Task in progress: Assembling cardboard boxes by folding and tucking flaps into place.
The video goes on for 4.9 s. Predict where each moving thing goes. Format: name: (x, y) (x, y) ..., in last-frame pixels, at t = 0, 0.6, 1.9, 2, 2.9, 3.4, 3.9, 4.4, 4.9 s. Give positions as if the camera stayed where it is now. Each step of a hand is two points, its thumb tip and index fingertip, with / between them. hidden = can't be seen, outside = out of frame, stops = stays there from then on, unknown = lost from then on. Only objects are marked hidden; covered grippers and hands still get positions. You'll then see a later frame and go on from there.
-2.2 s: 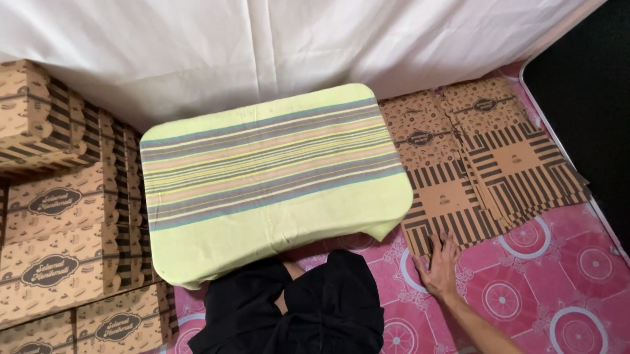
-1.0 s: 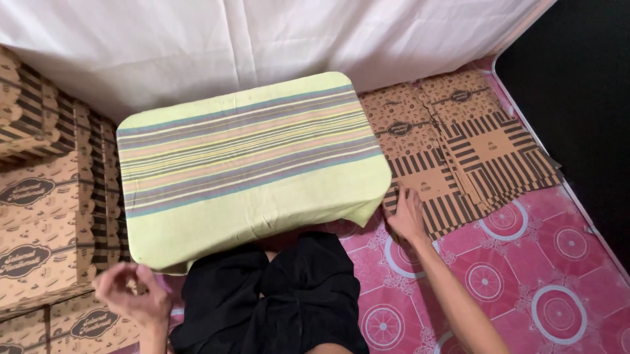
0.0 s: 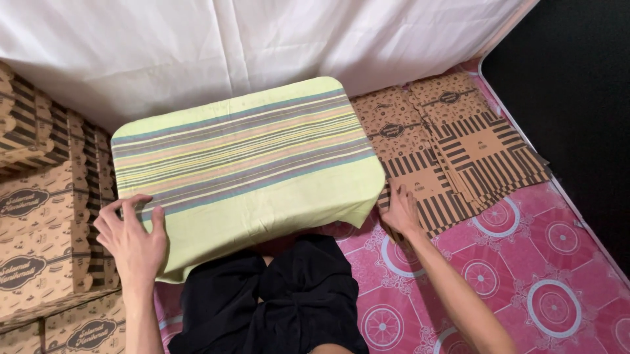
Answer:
brown cardboard box blank with striped print: (408, 164) (408, 164) (363, 127) (324, 119) (246, 168) (244, 168) (246, 166) stops
left hand: (161, 212)/(147, 202) (160, 212)/(147, 201) (157, 216)/(145, 205) (158, 216)/(145, 205) (190, 217)/(177, 214) (209, 199)/(219, 190) (227, 199)/(202, 180) (220, 197)/(221, 192) (166, 236)/(217, 192)
right hand: (377, 203)/(392, 176) (387, 210)/(388, 174) (450, 97)/(464, 51) (414, 102)/(425, 64) (314, 189)/(314, 155) (299, 186)/(289, 165) (284, 191)/(275, 164) (267, 187)/(267, 166) (268, 187)/(270, 169)

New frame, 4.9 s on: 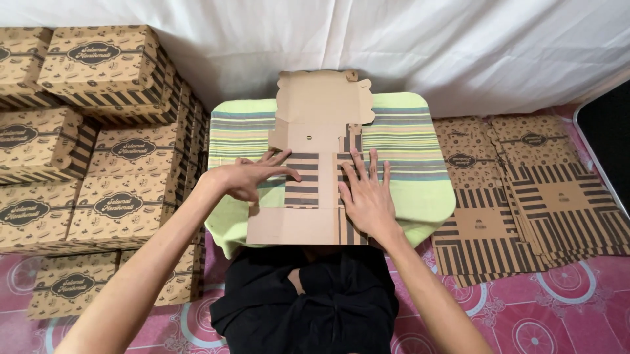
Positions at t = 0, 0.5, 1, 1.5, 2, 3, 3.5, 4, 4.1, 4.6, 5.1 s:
left hand: (246, 204)/(294, 177) (294, 219)/(301, 172) (317, 215)/(323, 167) (349, 205)/(337, 171) (348, 200)/(345, 161) (349, 215)/(341, 156) (350, 219)/(342, 158) stops
right hand: (340, 183)/(343, 168) (340, 183)/(343, 167) (341, 183)/(344, 166) (340, 182)/(344, 160) (342, 169)/(343, 144) (348, 168)/(343, 139) (354, 229)/(347, 197) (356, 156)/(353, 130) (355, 156)/(352, 130) (360, 226)/(353, 194) (353, 165)/(345, 139)

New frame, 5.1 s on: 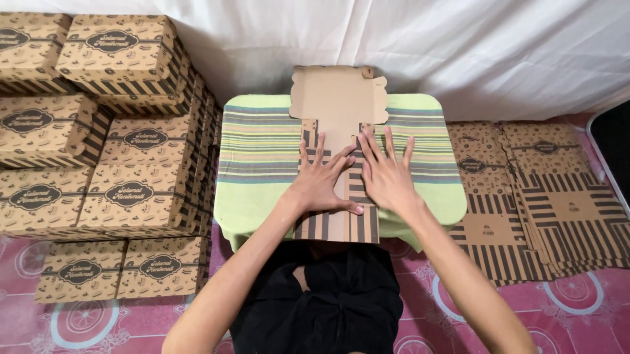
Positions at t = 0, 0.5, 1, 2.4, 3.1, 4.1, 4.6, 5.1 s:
left hand: (364, 213)/(352, 157) (366, 214)/(354, 157) (365, 215)/(354, 158) (325, 159)/(325, 123) (309, 167)/(322, 136) (347, 171)/(320, 140) (346, 168)/(320, 141) (338, 184)/(315, 156)
right hand: (367, 163)/(360, 136) (375, 181)/(366, 151) (377, 211)/(369, 182) (336, 179)/(333, 150) (319, 204)/(328, 149) (327, 204)/(324, 152) (322, 208)/(317, 162) (329, 205)/(317, 162)

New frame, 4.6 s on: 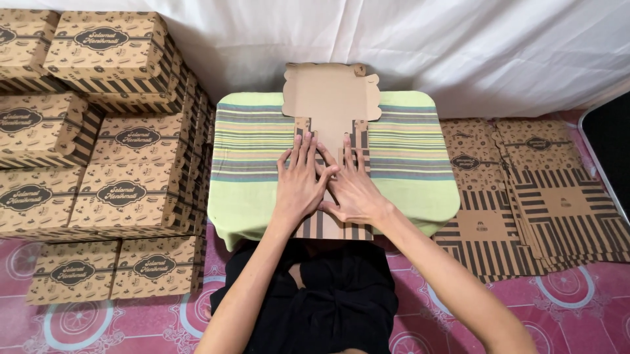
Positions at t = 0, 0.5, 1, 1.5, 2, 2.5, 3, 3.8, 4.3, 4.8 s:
brown cardboard box blank with striped print: (332, 151) (331, 150) (331, 151) (331, 151) (330, 149) (329, 148) (331, 137) stops
left hand: (340, 167)/(314, 140) (333, 182)/(310, 154) (307, 149)/(310, 123) (310, 202)/(310, 175) (311, 240)/(316, 217) (307, 226)/(334, 208) (305, 181)/(308, 164) (285, 174)/(301, 168) (280, 176)/(295, 162) (272, 181)/(290, 164)
right hand: (317, 207)/(312, 161) (324, 204)/(311, 160) (312, 204)/(311, 159) (314, 203)/(311, 160) (371, 215)/(370, 201) (360, 230)/(358, 205) (382, 184)/(372, 166) (384, 166)/(376, 173) (390, 175)/(380, 159) (318, 211)/(306, 195)

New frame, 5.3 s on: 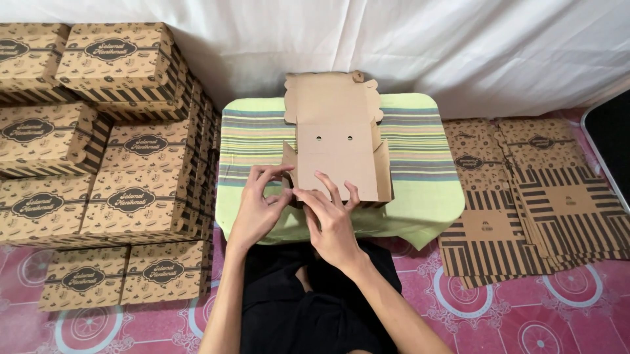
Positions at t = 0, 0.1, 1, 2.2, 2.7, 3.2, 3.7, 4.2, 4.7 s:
left hand: (287, 192)/(294, 167) (288, 193)/(290, 162) (292, 192)/(283, 154) (295, 192)/(282, 162) (292, 186)/(289, 170) (294, 192)/(294, 188) (297, 191)/(301, 199) (297, 188)/(304, 195) (336, 204)/(336, 194)
right hand: (307, 205)/(292, 191) (307, 204)/(292, 191) (308, 205)/(290, 191) (299, 193)/(300, 196) (304, 190)/(301, 196) (303, 190)/(307, 197) (322, 184)/(317, 183) (393, 189)/(395, 180) (401, 189)/(409, 170)

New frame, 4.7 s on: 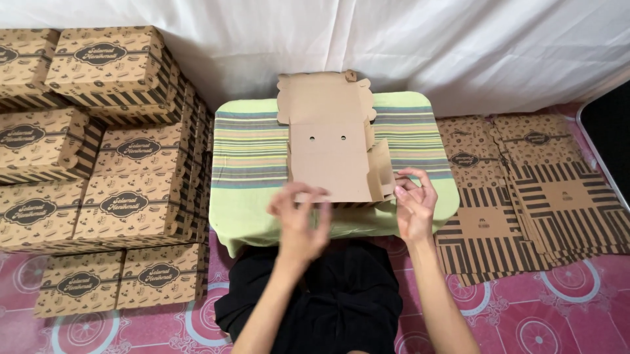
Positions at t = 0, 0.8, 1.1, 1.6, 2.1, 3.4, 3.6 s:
left hand: (329, 204)/(329, 194) (377, 204)/(383, 191) (375, 203)/(382, 188) stops
right hand: (394, 188)/(402, 169) (379, 198)/(381, 184) (381, 196)/(380, 187) stops

